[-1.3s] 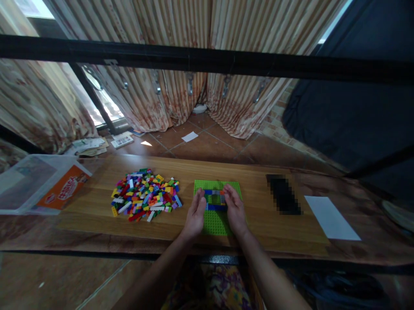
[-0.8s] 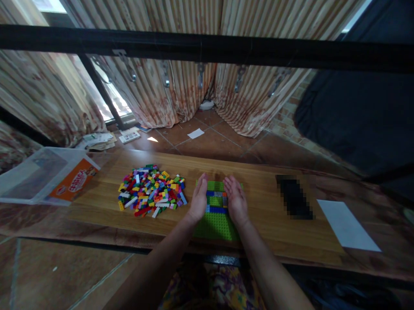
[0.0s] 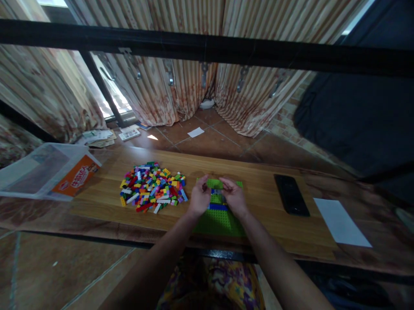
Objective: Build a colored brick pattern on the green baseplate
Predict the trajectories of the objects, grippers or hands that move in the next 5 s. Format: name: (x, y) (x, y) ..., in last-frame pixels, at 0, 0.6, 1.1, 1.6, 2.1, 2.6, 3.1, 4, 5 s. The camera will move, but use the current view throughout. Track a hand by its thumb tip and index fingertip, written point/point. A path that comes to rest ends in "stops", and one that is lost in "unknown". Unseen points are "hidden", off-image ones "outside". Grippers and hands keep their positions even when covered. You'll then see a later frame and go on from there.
left hand: (210, 189)/(210, 176) (214, 190)/(217, 177) (178, 230)/(188, 217) (220, 230)/(224, 208) (215, 229)/(224, 206) (221, 232)/(224, 208) (222, 235)/(223, 210) (169, 185)/(175, 177) (198, 190)/(200, 178)
right hand: (220, 191)/(219, 179) (219, 190)/(217, 179) (267, 221)/(263, 216) (262, 223)/(257, 213) (260, 223)/(257, 212) (261, 222)/(257, 213) (262, 218)/(258, 213) (192, 196)/(189, 195) (195, 190)/(195, 182)

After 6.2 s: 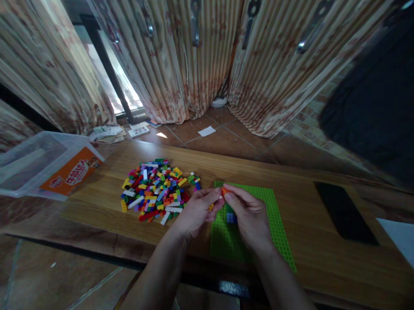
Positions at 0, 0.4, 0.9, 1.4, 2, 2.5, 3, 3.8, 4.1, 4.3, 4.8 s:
small orange brick: (224, 192) (262, 184) (254, 196) (240, 207) (236, 207) (236, 204) (236, 203) (236, 203) (235, 203) (236, 204) hidden
left hand: (226, 190)/(222, 202) (201, 181)/(197, 195) (189, 183)/(183, 183) (196, 183)/(194, 184) (221, 198)/(223, 200) (226, 203)/(228, 205) (227, 205)/(228, 207) (227, 205)/(229, 204) (231, 209)/(236, 203) (231, 210)/(233, 205) (230, 213)/(232, 210)
right hand: (224, 196)/(223, 187) (266, 182)/(263, 179) (251, 197)/(250, 191) (243, 207)/(234, 202) (239, 209)/(236, 205) (237, 208)/(235, 203) (237, 206)/(235, 204) (240, 200)/(236, 202) (238, 200)/(233, 202) stops

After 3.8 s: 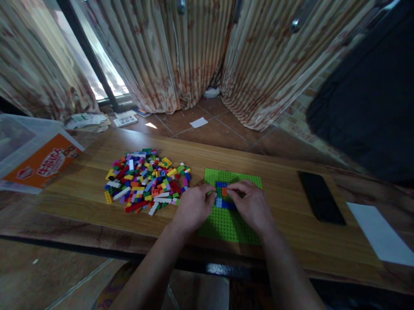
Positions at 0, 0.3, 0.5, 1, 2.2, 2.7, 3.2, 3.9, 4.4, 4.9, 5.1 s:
small yellow brick: hidden hidden hidden hidden (219, 189) (225, 188) (215, 188) (205, 183) (196, 186) (174, 181) (175, 182)
left hand: (215, 194)/(218, 194) (219, 198)/(224, 192) (219, 199)/(222, 195) (218, 202)/(221, 199) (220, 190)/(219, 186) (219, 187)/(214, 195) (182, 182)/(190, 185) (203, 181)/(204, 187) (194, 181)/(196, 189) (170, 184)/(178, 185) (171, 184)/(178, 186)
right hand: (228, 189)/(225, 192) (226, 190)/(222, 192) (226, 190)/(222, 191) (227, 190)/(221, 191) (219, 193)/(214, 189) (227, 192)/(222, 185) (217, 190)/(215, 185) (204, 183)/(203, 178) (195, 181)/(195, 181) (191, 187)/(187, 185) (191, 186)/(186, 184)

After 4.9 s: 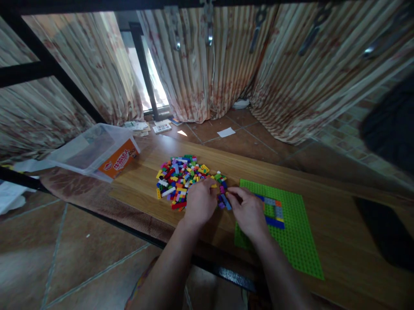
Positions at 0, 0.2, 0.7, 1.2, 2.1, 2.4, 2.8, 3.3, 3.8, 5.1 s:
long yellow brick: hidden hidden hidden hidden hidden hidden hidden (239, 176) (277, 192) (275, 206)
left hand: (211, 188)/(217, 190) (212, 189)/(217, 192) (216, 187)/(219, 188) (196, 169)/(199, 163) (198, 175)/(203, 173) (211, 169)/(209, 161) (209, 168)/(207, 166) (241, 172)/(239, 173) (274, 192)/(274, 195) (253, 199)/(258, 198)
right hand: (230, 194)/(225, 191) (230, 193)/(225, 191) (230, 194)/(223, 192) (230, 193)/(223, 193) (233, 193)/(224, 192) (232, 194)/(224, 194) (225, 203)/(216, 203) (255, 194)/(247, 189) (275, 197)/(270, 189) (277, 209)/(272, 205)

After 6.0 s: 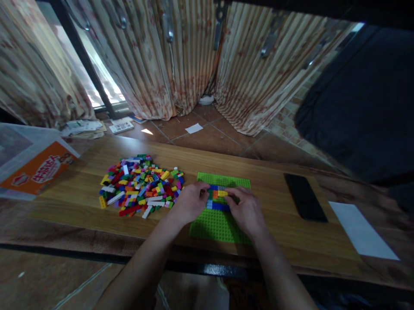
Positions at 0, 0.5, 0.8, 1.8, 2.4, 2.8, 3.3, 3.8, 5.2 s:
left hand: (206, 193)/(211, 190) (208, 193)/(213, 186) (214, 198)/(220, 194) (215, 204)/(219, 198) (203, 186)/(204, 177) (206, 191)/(208, 178) (206, 192)/(209, 179) (200, 183)/(203, 176) (164, 173)/(169, 172)
right hand: (227, 196)/(223, 193) (230, 191)/(230, 190) (227, 190)/(228, 192) (229, 188)/(228, 190) (246, 181)/(243, 181) (239, 184)/(236, 182) (234, 187)/(233, 183) (223, 189)/(223, 192) (224, 182)/(223, 184)

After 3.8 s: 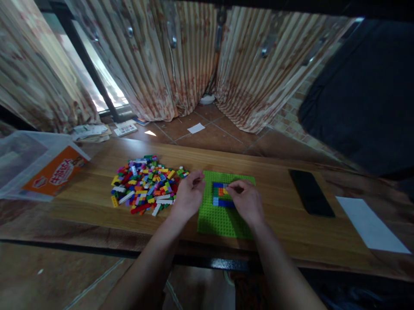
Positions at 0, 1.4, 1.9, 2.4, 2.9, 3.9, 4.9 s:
long yellow brick: hidden hidden (199, 184) (205, 182) (204, 186) (192, 181) (227, 196)
small orange brick: hidden hidden (203, 182) (210, 182) (209, 185) (187, 205) hidden
left hand: (206, 181)/(208, 174) (171, 172)/(176, 171) (201, 181)/(203, 177) (206, 177)/(209, 181) (208, 181)/(209, 187) (192, 176)/(193, 177) (218, 194)/(221, 203)
right hand: (228, 186)/(228, 189) (230, 179)/(229, 181) (214, 181)/(212, 179) (209, 188)/(208, 182) (207, 190)/(205, 185) (195, 200)/(198, 204) (231, 198)/(230, 195)

